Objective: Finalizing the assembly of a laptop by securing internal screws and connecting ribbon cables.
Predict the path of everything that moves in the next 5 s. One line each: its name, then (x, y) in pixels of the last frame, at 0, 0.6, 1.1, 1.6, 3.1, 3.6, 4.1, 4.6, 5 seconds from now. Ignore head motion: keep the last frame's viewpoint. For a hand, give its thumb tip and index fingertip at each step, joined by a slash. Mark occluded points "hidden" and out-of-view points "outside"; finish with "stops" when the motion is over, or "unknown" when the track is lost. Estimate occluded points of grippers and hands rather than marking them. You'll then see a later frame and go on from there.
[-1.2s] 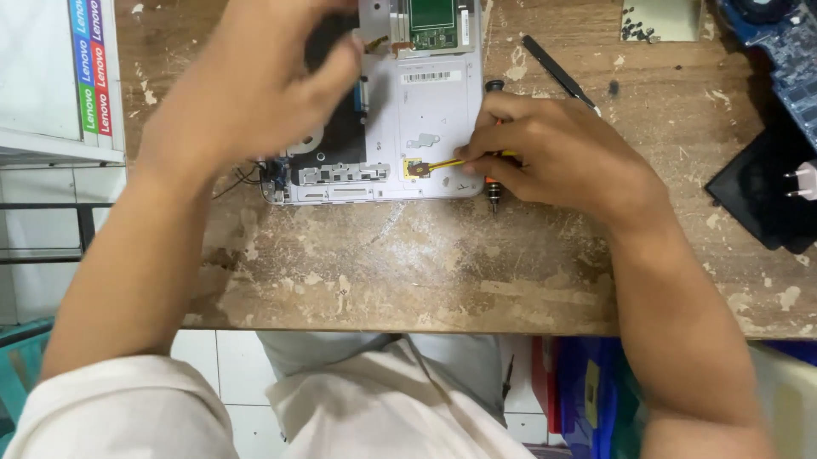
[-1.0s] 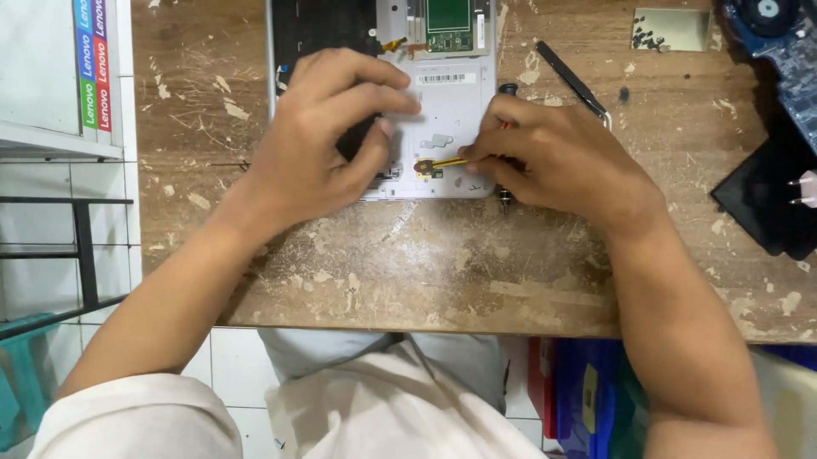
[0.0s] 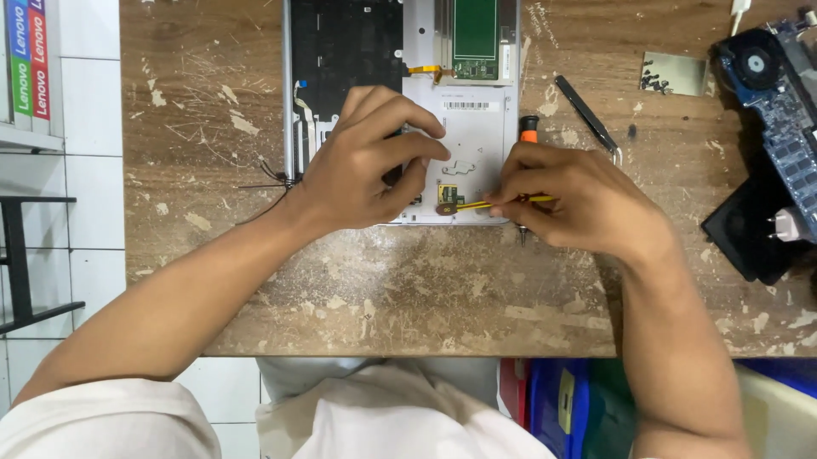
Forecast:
yellow and red toothbrush: (516, 200) (511, 198) (522, 188) (515, 185) (513, 195) (599, 150) (601, 181) (590, 175) (590, 175)
short black ribbon cable: hidden hidden hidden hidden hidden (561, 204) (561, 204) (554, 201) (550, 170)
right hand: (499, 211)/(496, 211) (481, 202)/(493, 202) (490, 201)/(501, 194) (483, 197)/(493, 188) (487, 196)/(499, 192) (577, 148)/(588, 144) (588, 178)/(599, 149) (565, 215)/(570, 205) (543, 183)/(546, 167)

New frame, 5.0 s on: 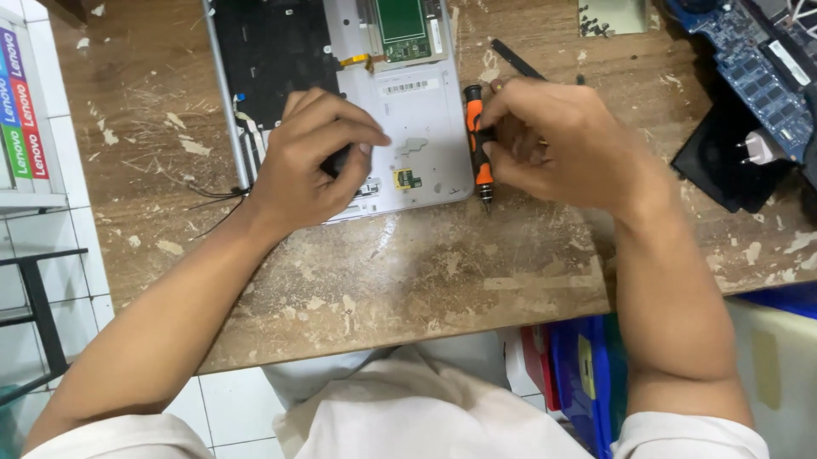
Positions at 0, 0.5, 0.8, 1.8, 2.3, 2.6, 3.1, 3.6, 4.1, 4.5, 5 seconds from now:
short black ribbon cable: (489, 136) (433, 171) (413, 172) (420, 193) (410, 183) (410, 177) (393, 183) (403, 160) (399, 171) (414, 178) (404, 178)
right hand: (490, 151)/(488, 134) (418, 180)/(416, 166) (410, 175)/(425, 165) (410, 198)/(421, 190) (421, 175)/(429, 184) (426, 173)/(431, 178) (407, 174)/(410, 183) (419, 152)/(425, 167) (413, 158)/(414, 171) (426, 174)/(430, 179) (421, 174)/(426, 178)

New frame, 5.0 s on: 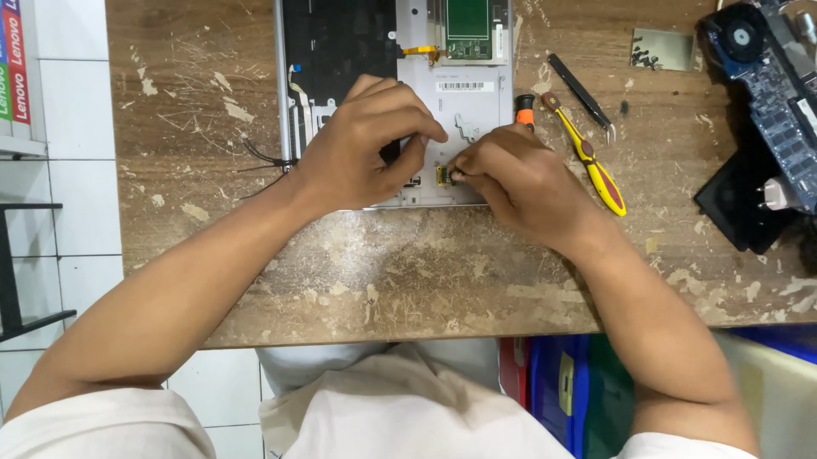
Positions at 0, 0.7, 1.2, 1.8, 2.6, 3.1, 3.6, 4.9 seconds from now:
short black ribbon cable: (457, 171) (461, 152) (468, 150) (487, 162) (475, 165) (474, 167) (473, 166) (472, 179)
right hand: (471, 169)/(476, 174) (480, 154)/(473, 165) (469, 156)/(480, 158) (487, 159)/(504, 168) (489, 156)/(489, 168) (469, 176)/(471, 163) (467, 176)/(463, 165) (479, 179)/(463, 178)

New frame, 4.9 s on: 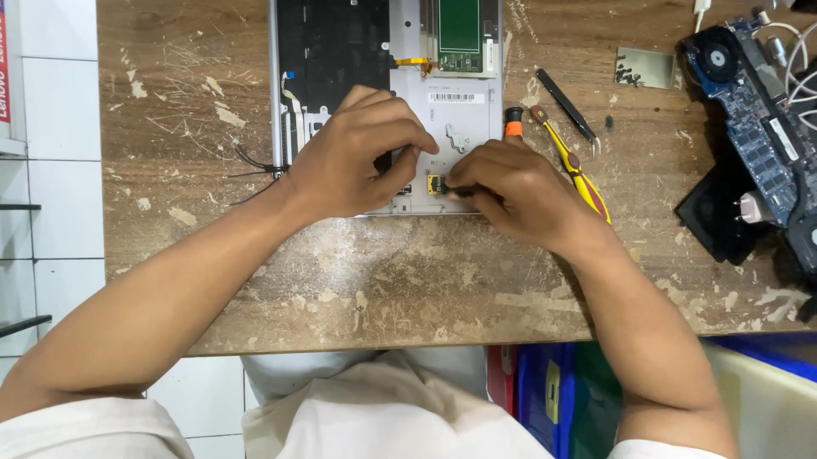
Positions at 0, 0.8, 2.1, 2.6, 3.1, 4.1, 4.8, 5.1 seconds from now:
short black ribbon cable: (462, 190) (464, 201) (459, 163) (449, 178) (449, 182) (451, 180) (447, 175) (445, 175)
right hand: (469, 190)/(453, 189) (472, 198)/(449, 195) (450, 169)/(448, 159) (443, 179)/(436, 173) (444, 180)/(434, 177) (443, 187)/(434, 182) (440, 181)/(429, 178) (437, 183)/(426, 177)

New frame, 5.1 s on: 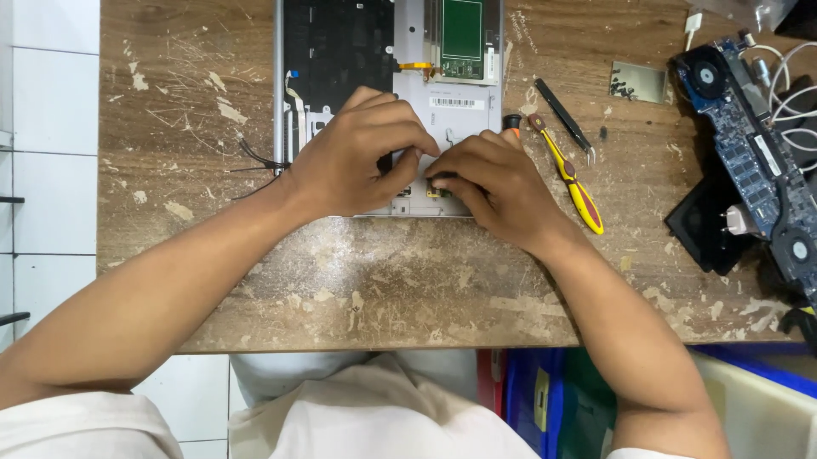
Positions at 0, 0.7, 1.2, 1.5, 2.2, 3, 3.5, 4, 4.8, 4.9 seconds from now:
short black ribbon cable: (446, 177) (443, 177) (445, 181) (445, 180) (453, 191) (455, 196) (456, 196) (454, 189) (448, 194) (444, 195)
right hand: (437, 185)/(426, 178) (436, 183)/(427, 178) (433, 184)/(426, 177) (432, 185)/(425, 179) (425, 194)/(422, 188) (424, 204)/(423, 196) (427, 204)/(425, 197) (438, 196)/(438, 190) (431, 205)/(428, 197) (429, 208)/(424, 200)

